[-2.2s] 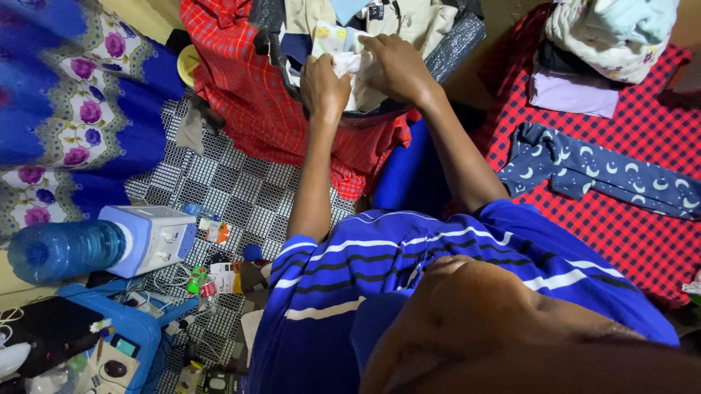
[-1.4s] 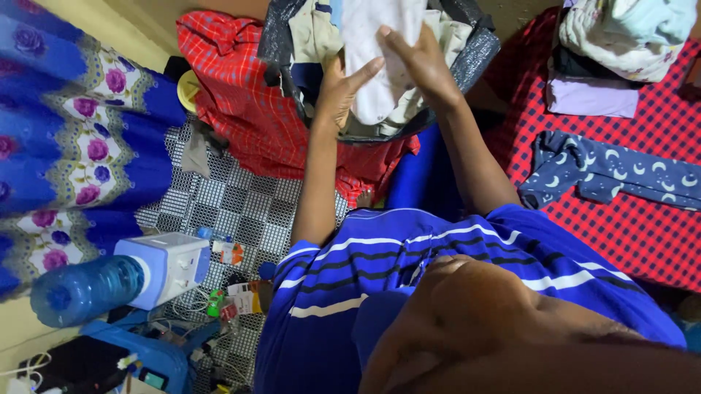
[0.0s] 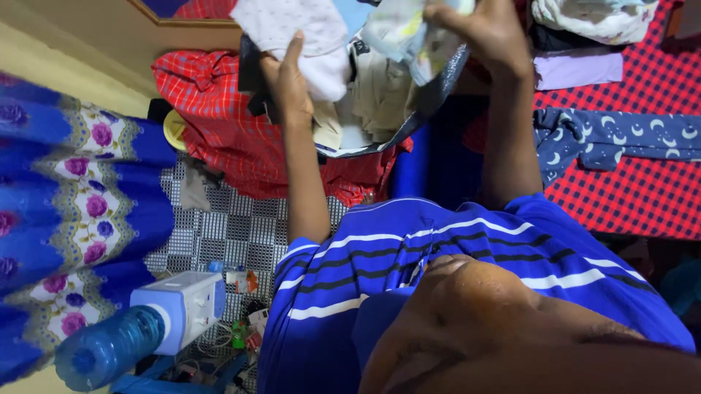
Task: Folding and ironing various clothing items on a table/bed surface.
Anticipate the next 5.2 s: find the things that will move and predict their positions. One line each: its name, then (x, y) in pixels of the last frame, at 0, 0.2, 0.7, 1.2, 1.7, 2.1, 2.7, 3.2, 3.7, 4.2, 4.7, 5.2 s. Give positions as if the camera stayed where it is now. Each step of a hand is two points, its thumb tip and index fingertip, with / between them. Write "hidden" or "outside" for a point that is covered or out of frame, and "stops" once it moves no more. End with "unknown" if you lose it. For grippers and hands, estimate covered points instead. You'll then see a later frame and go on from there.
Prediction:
white dotted baby garment: (301, 38) (365, 44) (473, 127) (516, 164) (607, 116) stops
yellow-patterned garment with blue trim: (416, 33) (452, 38) (552, 69) (640, 133) (699, 123) (678, 111) (660, 111) stops
folded beige trousers: (378, 88) (378, 88) (378, 88) (378, 88) (378, 88) (378, 88) (378, 88) (378, 88) (383, 88) (384, 81) (381, 81) (399, 66)
left hand: (300, 36)/(284, 17) (353, 28)/(354, 12) (524, 70)/(531, 59) (615, 134)/(614, 116) (658, 138)/(623, 103) (621, 118)/(605, 91) (354, 64)/(334, 38) (347, 87)/(318, 71) (371, 75)/(341, 69) (378, 90)/(338, 78) (363, 85)/(344, 79) (368, 47)/(363, 30)
right hand: (433, 13)/(433, 4) (500, 0)/outside (571, 66)/(596, 55) (655, 129)/(650, 113) outside (699, 112)/outside (440, 39)/(461, 23) (419, 77)/(409, 41) (382, 48)/(376, 33) (394, 67)/(417, 46) (390, 74)/(415, 48) (417, 60)/(415, 35)

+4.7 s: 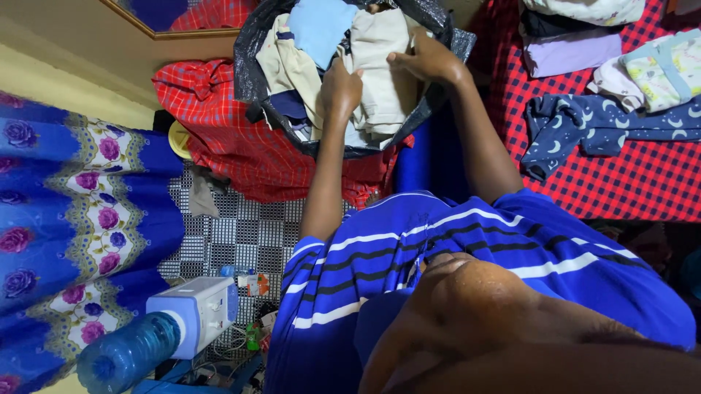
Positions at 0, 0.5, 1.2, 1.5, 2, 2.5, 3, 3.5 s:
folded beige trousers: (380, 68) (394, 49) (582, 105) (639, 97) (628, 92) (626, 99) stops
cream and navy sweater: (290, 71) (290, 71) (290, 71) (290, 71) (290, 71) (290, 71) (282, 95) (278, 86)
left hand: (361, 72)/(342, 67) (362, 29)/(356, 13) (587, 109)/(583, 92) (656, 91)/(649, 60) (620, 103)/(600, 59) (435, 44)/(418, 14) (265, 80)/(239, 73) (241, 77)/(253, 70)
right hand: (387, 58)/(410, 31) (410, 36)/(406, 12) (697, 87)/outside outside outside (512, 7)/outside (305, 85)/(310, 67) (259, 83)/(274, 61)

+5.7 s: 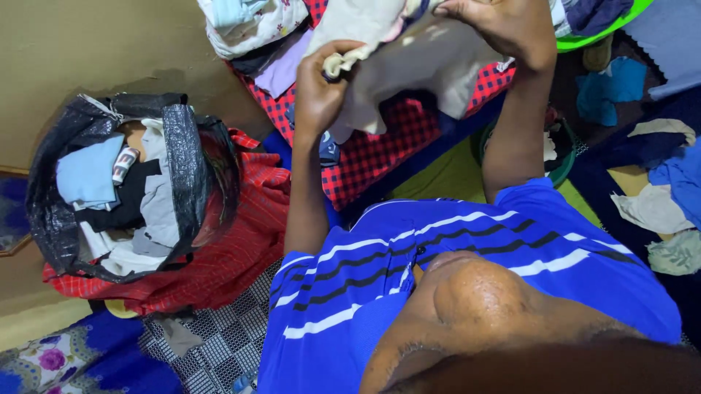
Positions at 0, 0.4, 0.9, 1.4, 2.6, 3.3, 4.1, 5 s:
cream and navy sweater: (411, 60) (413, 80) (370, 65) (369, 53) (358, 51) (354, 47) (352, 34) (340, 32)
left hand: (349, 70)/(361, 46) (416, 65)/(419, 56) (309, 26)/(326, 7) (311, 46)/(309, 35) (351, 129)/(357, 113) (363, 108)/(362, 97) (317, 30)/(300, 38) (333, 42)/(300, 34)
right hand: (449, 11)/(446, 4) (429, 29)/(429, 20) (476, 21)/(411, 34) outside (392, 118)/(394, 95) (411, 83)/(413, 60) (397, 1)/outside (350, 20)/outside

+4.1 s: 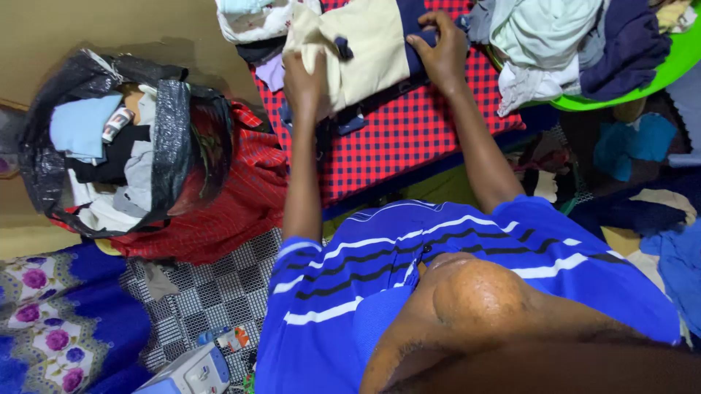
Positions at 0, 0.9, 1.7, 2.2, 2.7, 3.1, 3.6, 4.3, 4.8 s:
cream and navy sweater: (361, 53) (345, 52) (359, 49) (350, 51) (365, 59) (369, 53) (369, 51) (374, 70) (362, 77)
left hand: (320, 51)/(302, 54) (334, 68)/(300, 55) (322, 92)/(336, 76) (320, 97)/(335, 83) (317, 38)/(297, 45) (307, 24)/(303, 21) (326, 13)/(320, 11) (338, 110)/(333, 81) (350, 88)/(339, 79)
right hand: (408, 37)/(424, 21) (352, 51)/(367, 16) (417, 58)/(408, 57) (379, 42)/(392, 40) (403, 11)/outside (409, 13)/outside (412, 6)/outside (455, 46)/(432, 38) (366, 73)/(367, 51)

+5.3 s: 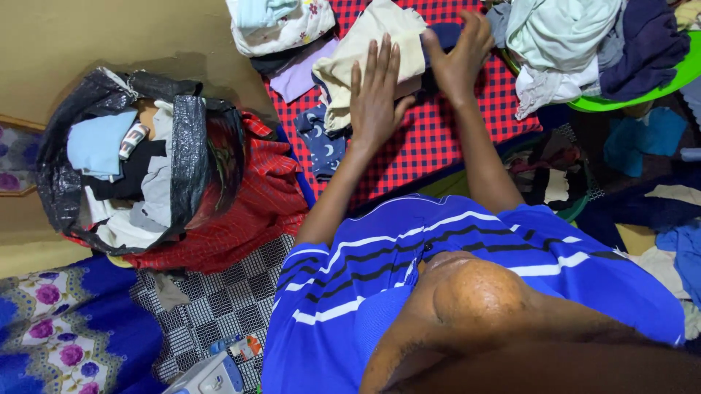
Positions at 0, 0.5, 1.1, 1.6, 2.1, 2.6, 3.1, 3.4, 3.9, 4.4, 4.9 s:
cream and navy sweater: (389, 68) (395, 70) (372, 57) (361, 92) (373, 97) (365, 85) (360, 69) (359, 66) (373, 47) (364, 56) (367, 54)
left hand: (407, 93)/(390, 46) (387, 81)/(394, 46) (371, 78)/(359, 60) (330, 61)/(349, 51) (381, 93)/(328, 46) (362, 74)/(305, 53) (383, 82)/(347, 46) (383, 93)/(358, 52) (368, 89)/(349, 50) (366, 121)/(306, 86) (202, 196)/(158, 199)
right hand: (425, 35)/(457, 17) (446, 39)/(444, 42) (419, 36)/(426, 13) (371, 64)/(364, 63) (399, 39)/(401, 12) (384, 93)/(371, 77) (369, 57)/(387, 21) (343, 67)/(339, 41) (351, 49)/(374, 12) (352, 42)/(370, 2) (251, 120)/(247, 88)

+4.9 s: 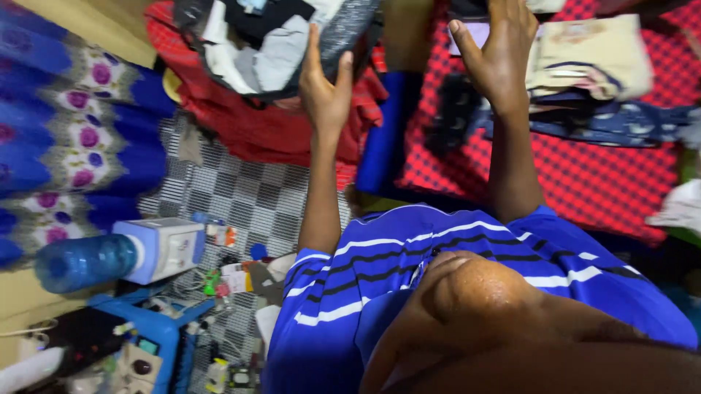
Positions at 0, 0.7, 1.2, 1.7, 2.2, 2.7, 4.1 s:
folded light blue garment: (252, 4) (252, 4) outside outside outside (290, 3) (286, 64)
left hand: (353, 57)/(316, 25) (256, 11)/(261, 6) outside/(262, 11) outside outside outside (312, 26)/(296, 3)
right hand: (461, 29)/outside (279, 6)/outside outside unknown

